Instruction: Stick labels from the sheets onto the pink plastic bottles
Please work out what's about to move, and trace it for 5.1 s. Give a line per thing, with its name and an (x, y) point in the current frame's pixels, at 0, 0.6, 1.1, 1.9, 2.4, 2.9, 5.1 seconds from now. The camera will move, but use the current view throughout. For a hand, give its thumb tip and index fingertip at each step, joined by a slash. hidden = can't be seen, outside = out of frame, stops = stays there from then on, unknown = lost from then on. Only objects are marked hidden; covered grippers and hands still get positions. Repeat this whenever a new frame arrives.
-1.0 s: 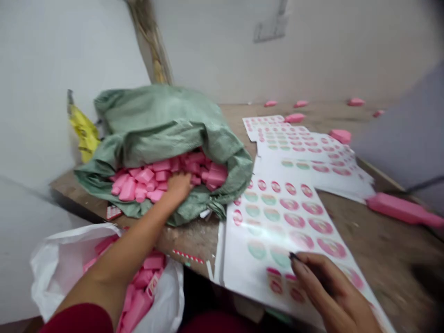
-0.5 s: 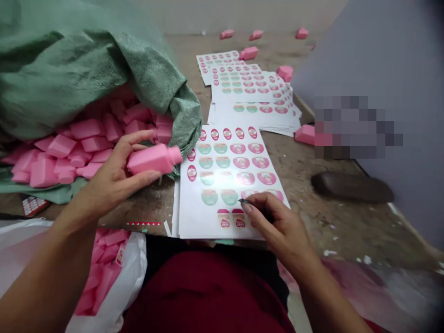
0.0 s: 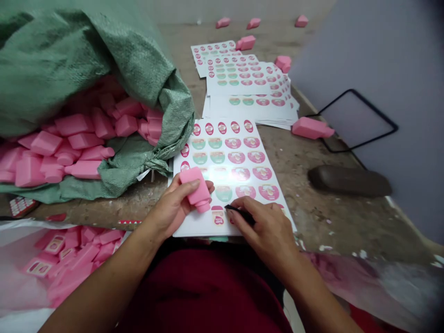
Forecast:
pink plastic bottle: (196, 189) (197, 190) (198, 190) (198, 190) (196, 189) (202, 197) hidden
black pen-like tool: (241, 213) (239, 214) (238, 213) (238, 212) (240, 258) (273, 234) hidden
pink and cream label: (218, 216) (218, 216) (218, 216) (218, 216) (207, 229) (238, 242) hidden
left hand: (199, 180)/(197, 174) (205, 182)/(199, 176) (207, 183)/(200, 177) (208, 183)/(200, 176) (203, 181)/(199, 174) (215, 191)/(206, 178) (101, 214)/(110, 199)
right hand: (231, 208)/(231, 209) (231, 208)/(232, 212) (229, 208)/(230, 212) (228, 209)/(229, 211) (223, 250)/(213, 229) (240, 231)/(249, 225) unknown

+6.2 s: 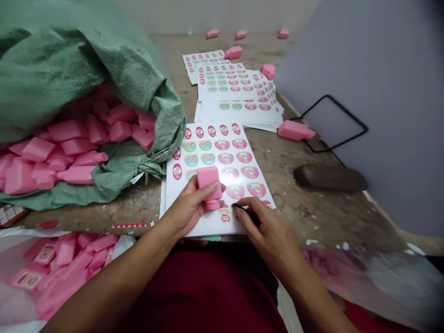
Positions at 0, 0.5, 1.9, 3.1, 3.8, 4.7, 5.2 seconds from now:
pink plastic bottle: (210, 186) (201, 183) (211, 195) (212, 211) (112, 246) hidden hidden
black pen-like tool: (247, 212) (240, 210) (258, 205) (240, 204) (265, 200) (243, 183) (264, 187)
pink and cream label: (225, 214) (225, 214) (231, 213) (218, 209) (116, 248) hidden hidden
left hand: (216, 181)/(213, 176) (205, 177)/(205, 173) (209, 178)/(212, 177) (220, 199)/(215, 189) (121, 265)/(126, 210) (144, 129)/(142, 114) (129, 123)/(113, 104)
right hand: (239, 209)/(234, 208) (233, 206)/(231, 207) (235, 203)/(245, 197) (226, 200)/(232, 188) (250, 196)/(252, 187) (230, 180)/(231, 177) (248, 186)/(249, 180)

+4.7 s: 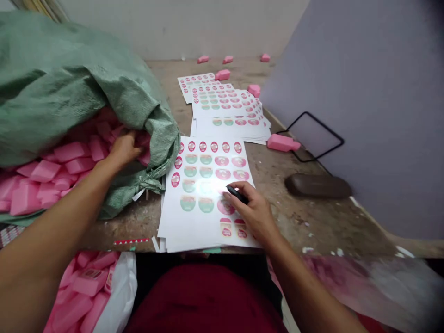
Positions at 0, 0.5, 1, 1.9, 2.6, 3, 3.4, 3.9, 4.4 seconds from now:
pink plastic bottle: hidden (134, 145) (203, 204) (208, 203) (206, 199) (207, 201) (221, 219) (219, 217) (216, 214)
black pen-like tool: (237, 194) (256, 199) (249, 221) (247, 223) (244, 234) (290, 228) (250, 214) (244, 212) (243, 214)
pink and cream label: (226, 228) (226, 228) (226, 228) (226, 228) (226, 223) (259, 225) (229, 219) (224, 217) (222, 212)
left hand: (144, 146)/(142, 133) (132, 146)/(119, 130) (209, 199)/(210, 190) (215, 197)/(210, 190) (210, 193)/(208, 187) (211, 195)/(208, 188) (208, 192)/(217, 194) (208, 195)/(214, 193) (225, 209)/(211, 192)
right hand: (225, 192)/(226, 189) (242, 198)/(243, 191) (241, 218)/(236, 217) (239, 217)/(239, 223) (236, 233)/(228, 219) (260, 224)/(264, 220) (232, 212)/(241, 203) (227, 210)/(233, 204) (233, 207)/(232, 201)

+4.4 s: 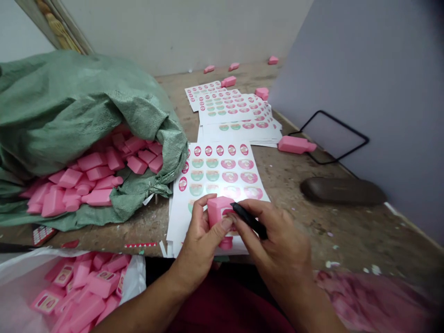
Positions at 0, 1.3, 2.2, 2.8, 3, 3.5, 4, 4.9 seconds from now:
pink plastic bottle: hidden hidden (238, 202) (239, 203) (239, 203) (237, 203) (234, 200) (236, 231)
black pen-like tool: (249, 220) (269, 213) (279, 234) (277, 232) (279, 236) (275, 233) (315, 302) (264, 223)
pink and cream label: (252, 234) (252, 234) (252, 234) (252, 234) (252, 234) (252, 234) (262, 281) (241, 228)
left hand: (229, 215)/(217, 198) (135, 168)/(143, 165) (247, 198)/(242, 186) (247, 200)/(243, 190) (245, 199)/(244, 190) (245, 199)/(243, 190) (239, 195)/(238, 188) (220, 204)/(237, 201)
right hand: (238, 212)/(237, 207) (254, 215)/(254, 209) (272, 229)/(268, 230) (268, 226)/(266, 229) (267, 229)/(265, 231) (267, 229)/(263, 231) (276, 299)/(263, 269) (244, 219)/(250, 212)

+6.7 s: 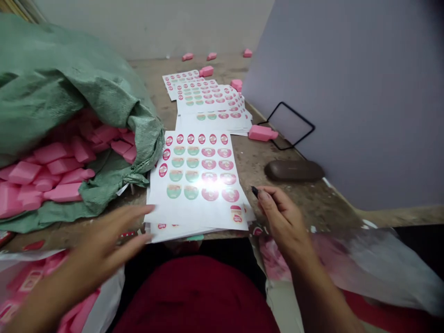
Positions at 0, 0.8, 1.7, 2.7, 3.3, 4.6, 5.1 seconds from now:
black pen-like tool: (256, 192) (252, 206) (255, 207) (255, 203) (252, 204) (292, 210) (260, 209)
pink and cream label: (237, 214) (237, 214) (237, 214) (237, 214) (237, 214) (258, 213) (236, 218)
right hand: (258, 192)/(252, 193) (244, 201)/(242, 202) (246, 202)/(241, 203) (245, 200)/(241, 201) (242, 200)/(239, 201) (275, 217)/(264, 209) unknown

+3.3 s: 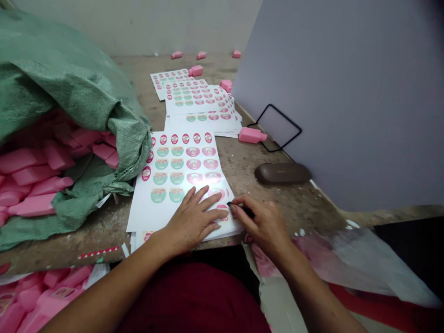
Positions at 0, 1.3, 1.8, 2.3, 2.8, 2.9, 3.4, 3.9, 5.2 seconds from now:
pink plastic bottle: hidden hidden hidden (56, 182) (156, 212) (164, 217) (155, 227) (161, 231) (160, 229)
black pen-like tool: (243, 210) (283, 220) (251, 221) (216, 222) (177, 222) (184, 209) (185, 209) (181, 216) (188, 207)
pink and cream label: (223, 213) (249, 225) (228, 232) (200, 241) (165, 254) (171, 237) (170, 229) (162, 230) (158, 226)
left hand: (218, 226)/(226, 214) (222, 245)/(221, 199) (59, 185)/(70, 175) (65, 180)/(59, 174) (148, 214)/(149, 200) (161, 226)/(158, 207) (157, 214)/(166, 201) (140, 205)/(159, 202) (160, 217)/(156, 204)
right hand: (234, 206)/(230, 207) (266, 229)/(255, 218) unknown

